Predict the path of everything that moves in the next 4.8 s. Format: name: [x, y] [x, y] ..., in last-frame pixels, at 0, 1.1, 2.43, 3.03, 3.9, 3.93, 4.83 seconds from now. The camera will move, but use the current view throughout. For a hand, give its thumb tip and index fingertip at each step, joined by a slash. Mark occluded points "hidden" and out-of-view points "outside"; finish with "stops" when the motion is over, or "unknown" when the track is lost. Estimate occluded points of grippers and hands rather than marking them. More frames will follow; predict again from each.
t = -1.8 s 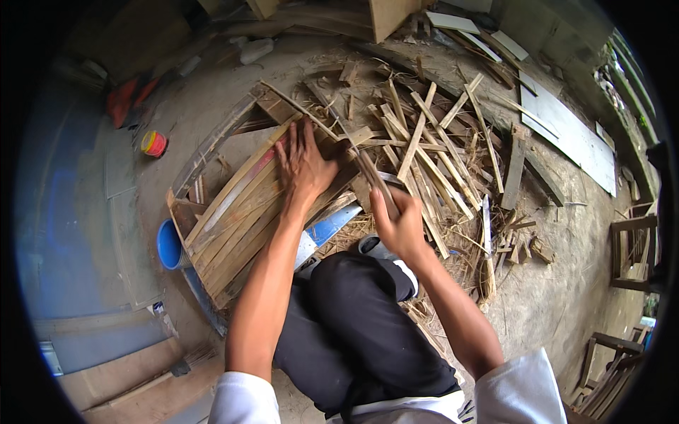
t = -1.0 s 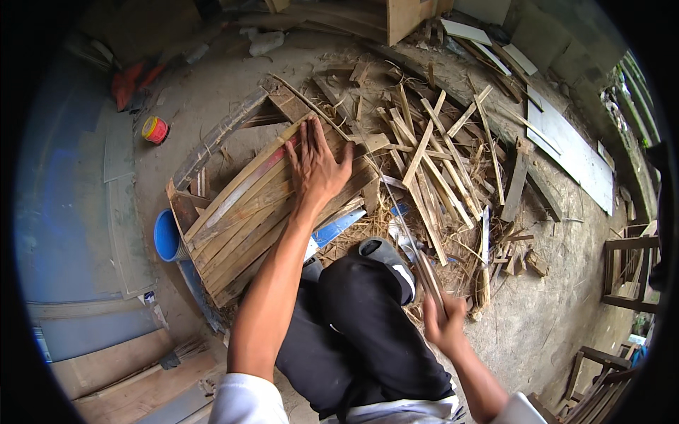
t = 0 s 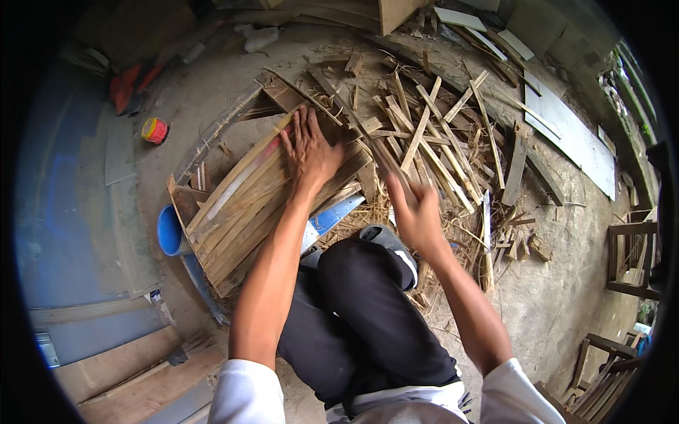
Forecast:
hand saw with wooden handle: [361, 129] [349, 112] [401, 207] [409, 216] [363, 141] [355, 126] [410, 222]
right hand: [397, 196]/[400, 216] [378, 155]/[385, 180] [421, 270]/[418, 259] [435, 277]/[431, 288] [390, 195]/[397, 219] [374, 167]/[384, 196] [433, 280]/[431, 290]

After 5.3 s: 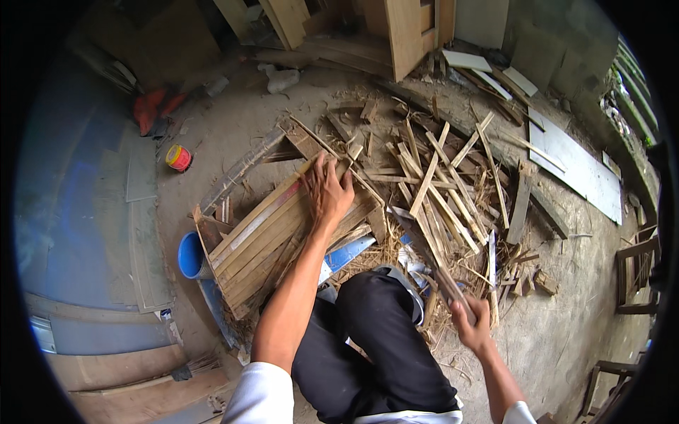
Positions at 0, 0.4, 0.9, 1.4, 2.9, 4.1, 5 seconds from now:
hand saw with wooden handle: [424, 249] [473, 258] [417, 255] [405, 253] [384, 234] [399, 247] [407, 249]
left hand: [346, 172]/[332, 157] [351, 197]/[355, 181] [371, 200]/[364, 185] [375, 195]/[368, 187] [371, 195]/[363, 191] [365, 196]/[357, 191] [348, 161]/[321, 151]
right hand: [451, 305]/[455, 318] [492, 327]/[490, 332] [433, 300]/[440, 292] [437, 329]/[444, 295] [403, 266]/[403, 240] [415, 309]/[425, 277] [426, 307]/[430, 279]

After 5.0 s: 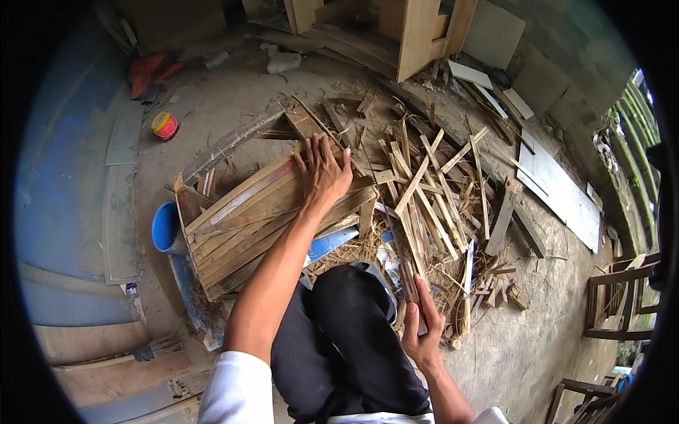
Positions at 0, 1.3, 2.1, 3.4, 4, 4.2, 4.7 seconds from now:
hand saw with wooden handle: [399, 244] [419, 264] [397, 223] [405, 253] [405, 244] [403, 255] [390, 192]
long bamboo slat: [289, 204] [290, 204] [288, 211] [292, 199] [286, 180] [285, 180] [286, 193]
left hand: [346, 149]/[319, 135] [358, 176]/[355, 162] [367, 192]/[351, 150] [353, 181]/[355, 169] [361, 181]/[342, 148] [366, 177]/[338, 143] [340, 143]/[318, 121]
right hand: [412, 304]/[419, 276] [457, 339]/[457, 312] [410, 286]/[416, 263] [422, 313]/[432, 284] [434, 313]/[444, 285] [419, 311]/[433, 280] [424, 254]/[428, 234]

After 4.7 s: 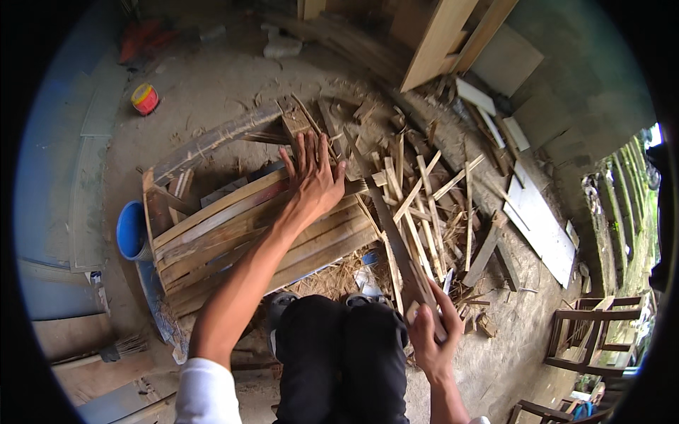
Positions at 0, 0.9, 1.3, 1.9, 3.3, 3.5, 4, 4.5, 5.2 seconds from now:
hand saw with wooden handle: [393, 235] [374, 199] [363, 187] [370, 244] [403, 273] [386, 248] [380, 189] [388, 220] [416, 268]
long bamboo slat: [271, 212] [280, 222] [281, 226] [280, 219] [284, 221] [281, 225] [283, 229] [282, 222] [285, 219]
left hand: [341, 162]/[319, 132] [328, 180]/[297, 159] [326, 185]/[296, 165] stops
right hand: [421, 309]/[425, 285] [440, 277]/[433, 236] [422, 251]/[418, 218] [425, 316]/[422, 283] [469, 341]/[461, 305] [434, 318]/[429, 284] [417, 231]/[415, 214] [425, 288]/[429, 252] [497, 382]/[501, 311]

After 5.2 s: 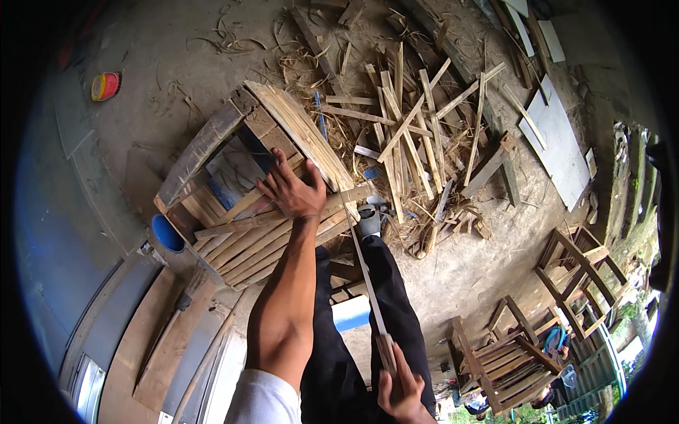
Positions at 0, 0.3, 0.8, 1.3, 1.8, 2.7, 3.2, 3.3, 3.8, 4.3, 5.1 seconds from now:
hand saw with wooden handle: [369, 286] [357, 228] [349, 213] [333, 195] [340, 207] [347, 225] [328, 169] [329, 179] [357, 265] [370, 155] [403, 145]
long bamboo slat: [281, 214] [276, 217] [276, 213] [278, 214] [275, 214] [275, 215] [276, 214] [276, 214] [276, 212] [270, 215] [264, 220]
left hand: [308, 162]/[277, 149] [307, 162]/[276, 149] [306, 158]/[275, 146] [292, 155]/[266, 156] [293, 162]/[271, 160] [294, 162]/[271, 163] [287, 163]/[271, 161] [286, 163]/[269, 161] [286, 161]/[268, 157] [287, 163]/[270, 158] [306, 208]/[300, 193]
right hand: [384, 370]/[401, 339] [367, 293]/[379, 265] [362, 277]/[374, 253] [354, 270]/[365, 240] [353, 283]/[368, 249] [364, 308]/[379, 272] [336, 224]/[348, 198] [348, 231]/[356, 204] [376, 350]/[391, 318] [394, 204]/[399, 190] [352, 199]/[349, 183]

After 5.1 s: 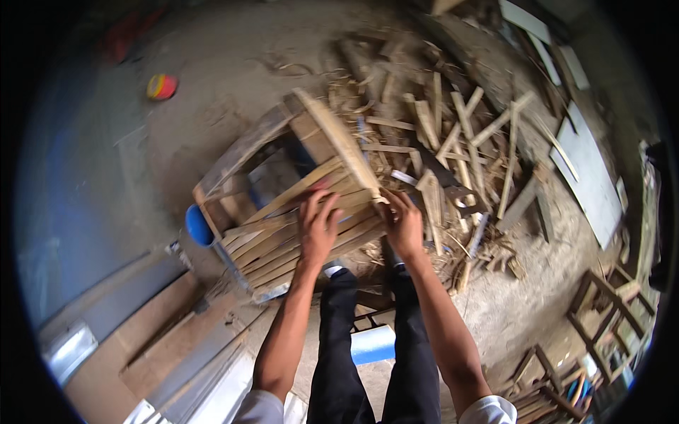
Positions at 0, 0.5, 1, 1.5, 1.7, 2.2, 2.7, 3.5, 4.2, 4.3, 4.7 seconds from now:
hand saw with wooden handle: [446, 178] [446, 178] [446, 178] [446, 178] [446, 178] [446, 178] [435, 165] [442, 181] stops
long bamboo slat: [297, 216] [294, 221] [405, 284] [426, 236] [447, 210] [456, 207] [397, 239] [252, 281] [337, 266] [360, 268] [344, 270]
claw hammer: hidden hidden hidden hidden hidden hidden hidden hidden [424, 236] [422, 239] [444, 237]
left hand: [339, 210]/[336, 194] [347, 214]/[351, 203] [380, 294]/[378, 297] [420, 236]/[424, 248] [442, 215]/[443, 225] [448, 217]/[457, 212] [387, 255]/[409, 238] [239, 281]/[256, 262] [327, 290]/[331, 268] [346, 293]/[349, 270] [335, 290]/[342, 268]
right hand: [385, 207]/[384, 190] [395, 198]/[396, 198] [473, 250]/[466, 253] [440, 264]/[439, 264] [434, 259]/[434, 259] [480, 234]/[482, 231] [444, 200]/[449, 186] [449, 209]/[450, 203] [423, 247]/[431, 244] [412, 245]/[425, 241] [450, 247]/[452, 248]

